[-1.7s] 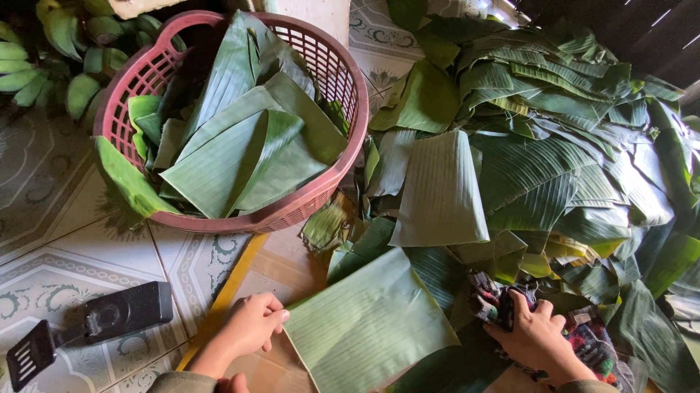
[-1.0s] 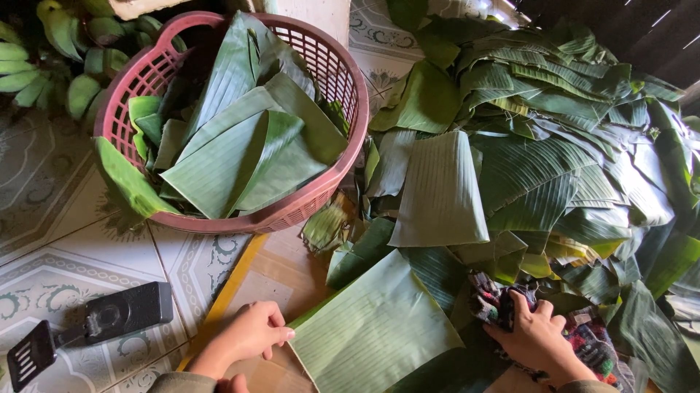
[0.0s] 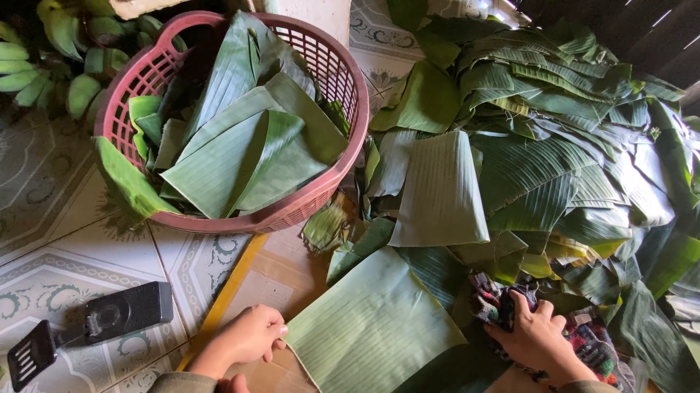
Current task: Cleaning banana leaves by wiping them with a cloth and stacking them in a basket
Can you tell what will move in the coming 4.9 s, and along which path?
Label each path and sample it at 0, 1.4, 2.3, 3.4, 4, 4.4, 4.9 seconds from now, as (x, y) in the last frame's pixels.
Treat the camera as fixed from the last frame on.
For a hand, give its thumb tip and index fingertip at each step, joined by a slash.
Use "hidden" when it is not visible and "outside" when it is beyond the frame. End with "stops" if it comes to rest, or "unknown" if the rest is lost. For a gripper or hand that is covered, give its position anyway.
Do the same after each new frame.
left hand: (280, 331)/(279, 344) (293, 324)/(288, 343) (292, 352)/(280, 347) (286, 332)/(281, 344) stops

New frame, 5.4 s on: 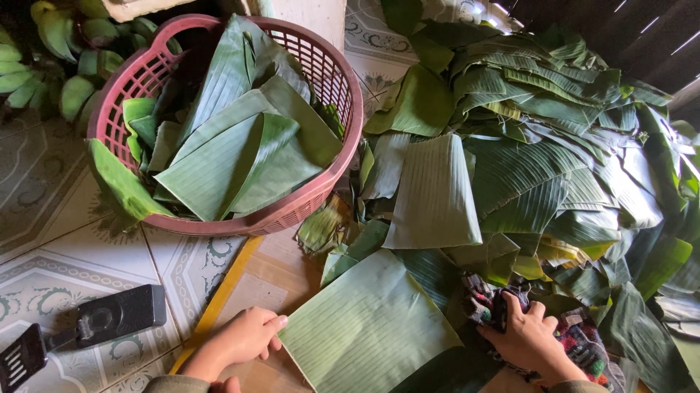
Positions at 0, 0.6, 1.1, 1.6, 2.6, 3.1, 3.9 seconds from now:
left hand: (280, 321)/(276, 345) (281, 329)/(278, 343) (279, 328)/(277, 341) (283, 337)/(275, 345) (275, 329)/(278, 340) stops

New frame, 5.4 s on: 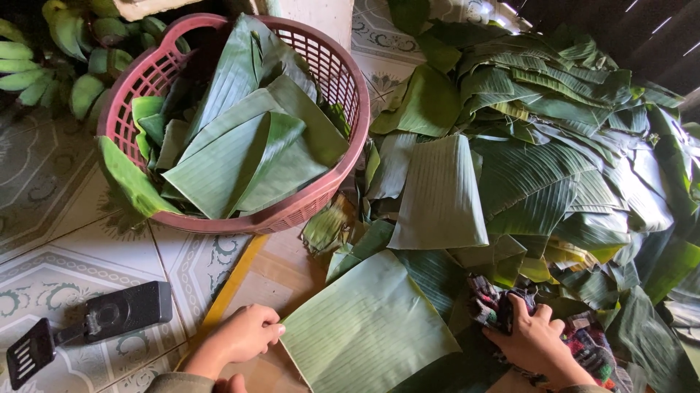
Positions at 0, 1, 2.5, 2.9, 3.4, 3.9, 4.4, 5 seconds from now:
pale green square banana leaf piece: (370, 324) (368, 325) (368, 303) (368, 305) (372, 305) (373, 307) stops
left hand: (280, 329)/(275, 341) (284, 323)/(276, 328) (276, 319)/(285, 331) (279, 323)/(281, 326) (284, 321)/(282, 323) (286, 331)/(282, 335) (287, 334)/(283, 338) (288, 339)/(283, 342)

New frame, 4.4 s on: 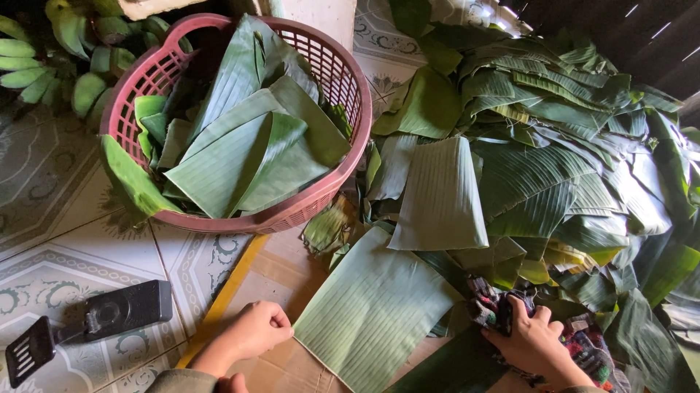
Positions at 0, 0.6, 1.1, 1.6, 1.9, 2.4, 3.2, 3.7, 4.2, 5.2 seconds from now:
left hand: (287, 333)/(283, 336) (288, 338)/(283, 340) (287, 340)/(281, 342) (286, 339)/(282, 341) (286, 343)/(281, 345) (287, 341)/(283, 345) (287, 334)/(282, 340) (235, 376)/(236, 376) (247, 377)/(245, 369) (257, 387)/outside

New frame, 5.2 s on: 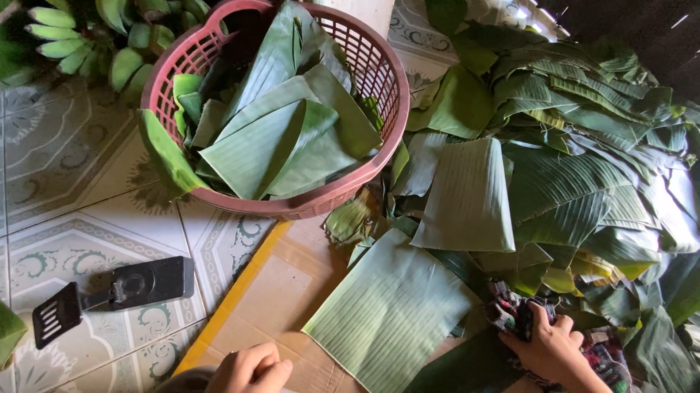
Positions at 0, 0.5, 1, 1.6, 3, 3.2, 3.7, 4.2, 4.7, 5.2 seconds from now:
left hand: (280, 369)/(258, 385) (277, 371)/(262, 385) (279, 364)/(279, 371) (279, 370)/(272, 379) (302, 321)/(294, 327) (306, 330)/(304, 337) (296, 319)/(297, 325) stops

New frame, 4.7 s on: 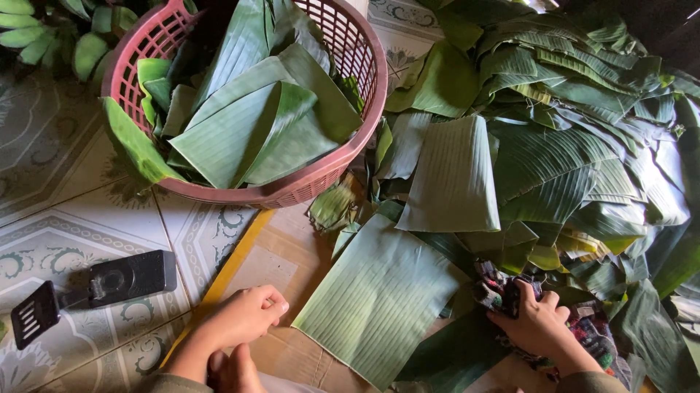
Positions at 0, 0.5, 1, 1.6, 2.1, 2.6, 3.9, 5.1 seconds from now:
left hand: (281, 308)/(281, 315) (280, 308)/(282, 315) (280, 307)/(282, 314) (293, 315)/(293, 310) (290, 293)/(289, 299) (288, 289)/(290, 284) (296, 309)/(286, 316) (295, 293)/(292, 318)

